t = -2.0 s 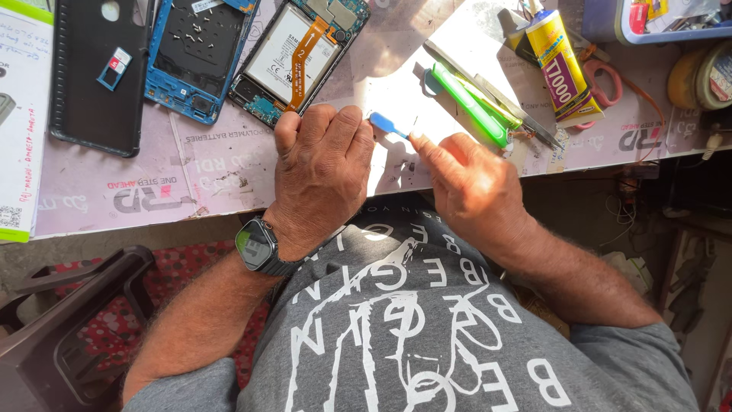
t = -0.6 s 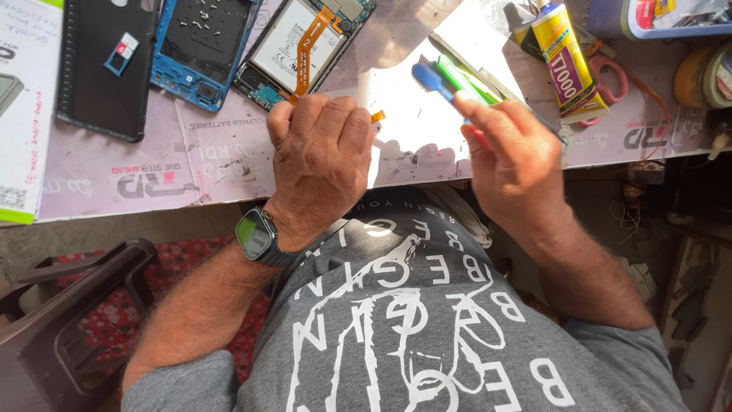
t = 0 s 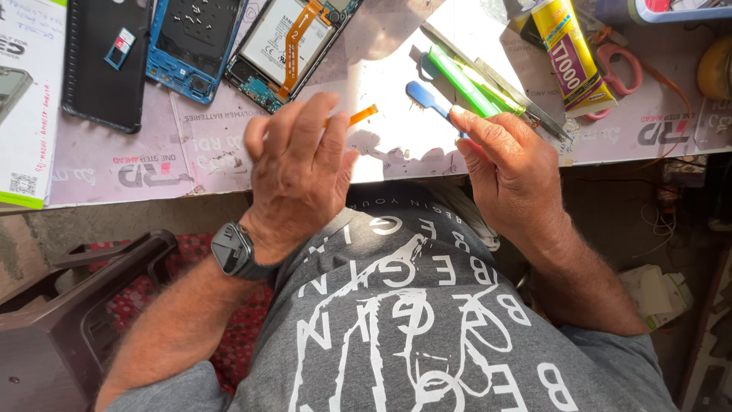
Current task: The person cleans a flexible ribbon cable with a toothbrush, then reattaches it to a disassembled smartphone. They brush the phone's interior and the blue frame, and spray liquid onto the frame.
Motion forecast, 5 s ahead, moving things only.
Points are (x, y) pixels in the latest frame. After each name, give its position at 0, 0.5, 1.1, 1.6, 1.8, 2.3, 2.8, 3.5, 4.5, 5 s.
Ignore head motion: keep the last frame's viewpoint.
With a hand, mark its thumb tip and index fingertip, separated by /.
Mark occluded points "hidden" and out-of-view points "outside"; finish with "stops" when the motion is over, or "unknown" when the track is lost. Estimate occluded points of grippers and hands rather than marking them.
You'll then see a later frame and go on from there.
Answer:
blue toothbrush: (441, 111) (388, 113) (419, 91) (389, 97) (392, 95) (379, 97) (379, 92) (392, 94) (388, 89) (393, 100)
orange ribbon cable: (359, 117) (349, 131) (353, 145) (356, 99) (358, 99) hidden hidden (361, 103) (362, 101) hidden
left hand: (359, 153)/(343, 109) (386, 191)/(337, 116) (384, 174)/(339, 107) (379, 176)/(350, 116) (378, 176)/(352, 116) (384, 175)/(356, 118) (383, 176)/(356, 117) (385, 176)/(357, 121) stops
right hand: (457, 141)/(455, 113) (409, 139)/(396, 112) (443, 121)/(436, 91) (417, 131)/(395, 100) (426, 126)/(401, 97) (423, 116)/(389, 94) (439, 115)/(392, 88) (441, 107)/(402, 91) (435, 109)/(398, 87) (435, 112)/(401, 96)

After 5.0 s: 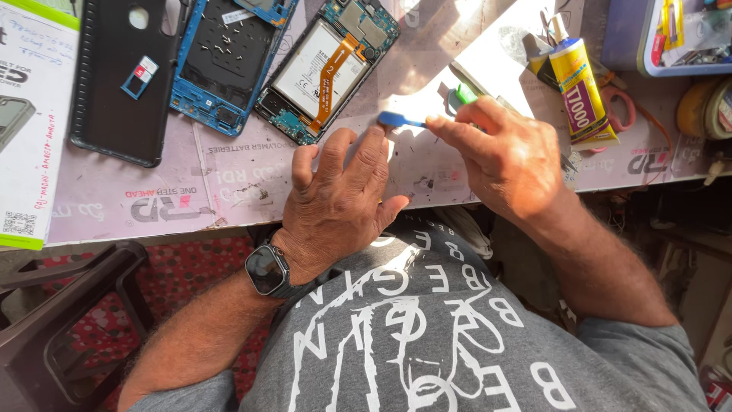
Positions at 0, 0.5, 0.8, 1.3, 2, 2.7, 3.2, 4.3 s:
blue toothbrush: (415, 124) (419, 124) (408, 120) (454, 107) (410, 121) (402, 117) (406, 115) (548, 81)
orange ribbon cable: hidden hidden hidden (384, 120) hidden hidden hidden (375, 161)
left hand: (402, 196)/(379, 142) (401, 195)/(379, 141) (396, 195)/(378, 137) (404, 192)/(378, 139) (396, 195)/(381, 141) (399, 195)/(379, 138) (395, 193)/(383, 141) (340, 194)/(317, 147)
right hand: (456, 137)/(425, 121) (460, 136)/(426, 118) (462, 143)/(426, 119) (481, 120)/(470, 105) (461, 152)/(426, 123) (446, 142)/(425, 120) (453, 145)/(431, 124) (381, 213)/(371, 204)

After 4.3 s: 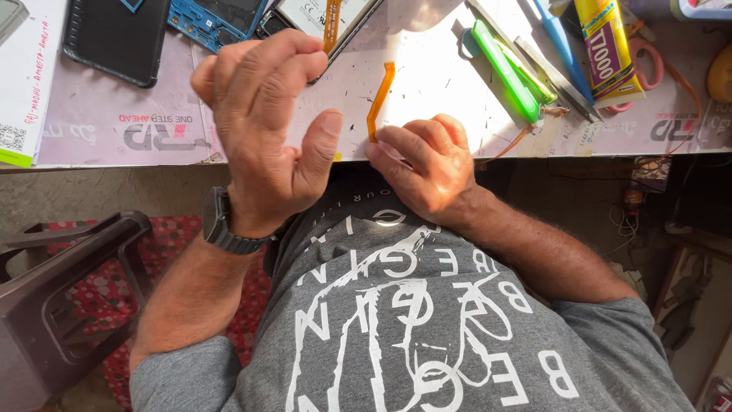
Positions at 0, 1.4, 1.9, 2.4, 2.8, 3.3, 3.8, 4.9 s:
orange ribbon cable: (379, 101) (386, 89) (409, 76) (406, 67) (411, 58) (404, 69) (385, 69) (375, 54)
opened smartphone with exposed battery: (318, 17) (318, 17) (318, 17) outside outside (364, 50) (376, 63) (367, 56)
left hand: (340, 114)/(318, 63) (389, 100)/(380, 114) (356, 25)/outside (369, 33)/outside (361, 11)/outside (351, 57)/outside (360, 79)/(375, 56) (351, 91)/(355, 50)
right hand: (383, 161)/(373, 145) (408, 94)/(391, 67) (417, 66)/(408, 72) (431, 36)/(414, 42) (435, 32)/(399, 32) (425, 64)/(423, 60) (401, 52)/(401, 48) (386, 45)/(402, 20)

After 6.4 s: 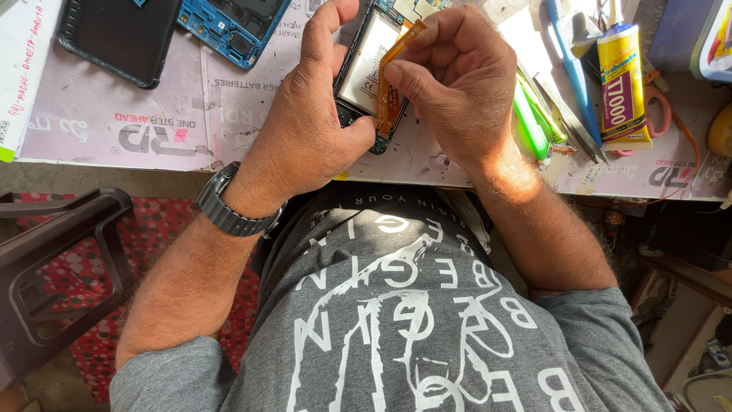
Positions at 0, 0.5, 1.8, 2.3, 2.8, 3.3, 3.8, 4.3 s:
orange ribbon cable: (383, 71) (379, 70) (383, 42) (385, 41) (395, 47) (396, 46) (392, 49) (389, 51)
opened smartphone with exposed battery: (374, 66) (376, 65) (398, 41) (402, 42) (403, 45) (408, 45) stops
left hand: (373, 116)/(344, 3) (372, 116)/(344, 4) (386, 106)/(350, 2) (375, 115)/(348, 14) (381, 113)/(351, 14) (368, 112)/(349, 15) (368, 116)/(352, 18) (384, 118)/(352, 20)
right hand: (390, 69)/(413, 43) (382, 83)/(410, 35) (409, 112)/(418, 54) (404, 115)/(420, 58) (407, 121)/(419, 61) (406, 120)/(422, 64) (407, 120)/(421, 62) (403, 126)/(415, 68)

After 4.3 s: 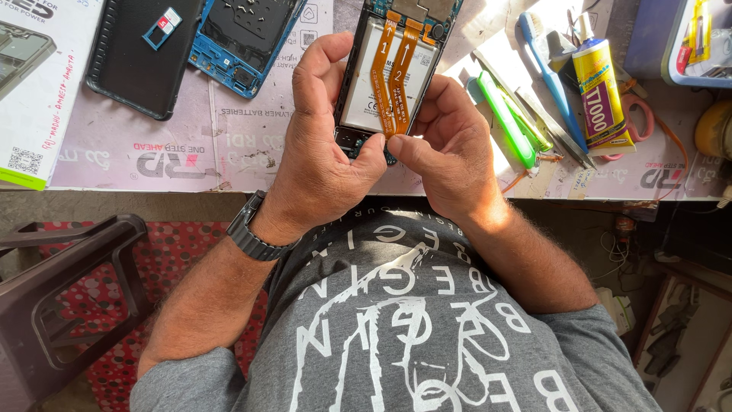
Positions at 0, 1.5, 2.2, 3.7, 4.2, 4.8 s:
orange ribbon cable: (377, 76) (375, 74) (379, 78) (402, 161) stops
opened smartphone with exposed battery: (393, 74) (392, 71) (397, 75) (415, 131) stops
left hand: (377, 136)/(341, 52) (369, 135)/(338, 50) (379, 138)/(342, 49) (396, 129)/(397, 97) (397, 123)/(398, 113) (394, 125)/(392, 116)
right hand: (394, 143)/(404, 89) (405, 139)/(404, 82) (396, 142)/(404, 82) (418, 128)/(431, 81) (414, 128)/(430, 93) (412, 130)/(423, 92)

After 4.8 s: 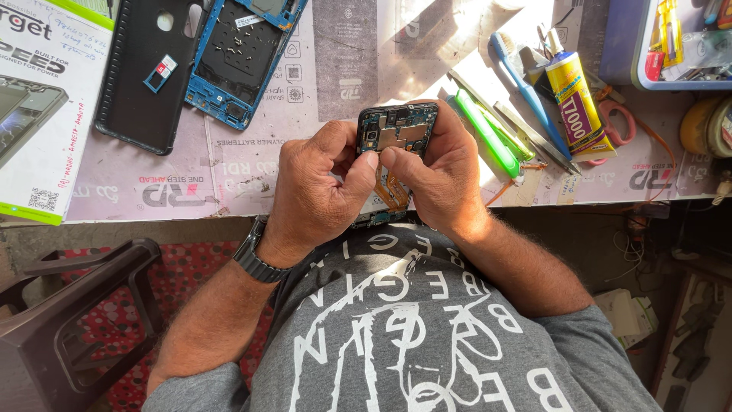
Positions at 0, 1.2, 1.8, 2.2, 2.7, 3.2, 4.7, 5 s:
orange ribbon cable: (380, 188) (394, 99) (387, 112) (388, 111) (390, 116) stops
opened smartphone with exposed battery: (391, 160) (403, 72) (393, 83) (393, 81) (395, 87) stops
left hand: (370, 153)/(369, 145) (385, 62)/(380, 32) (379, 77)/(375, 50) (380, 75)/(376, 46) (381, 79)/(376, 54) (383, 75)/(378, 53) (380, 83)/(377, 53) (380, 84)/(375, 58)
right hand: (389, 156)/(398, 119) (403, 70)/(412, 34) (393, 88)/(403, 55) (393, 89)/(401, 63) (394, 93)/(403, 60) stops

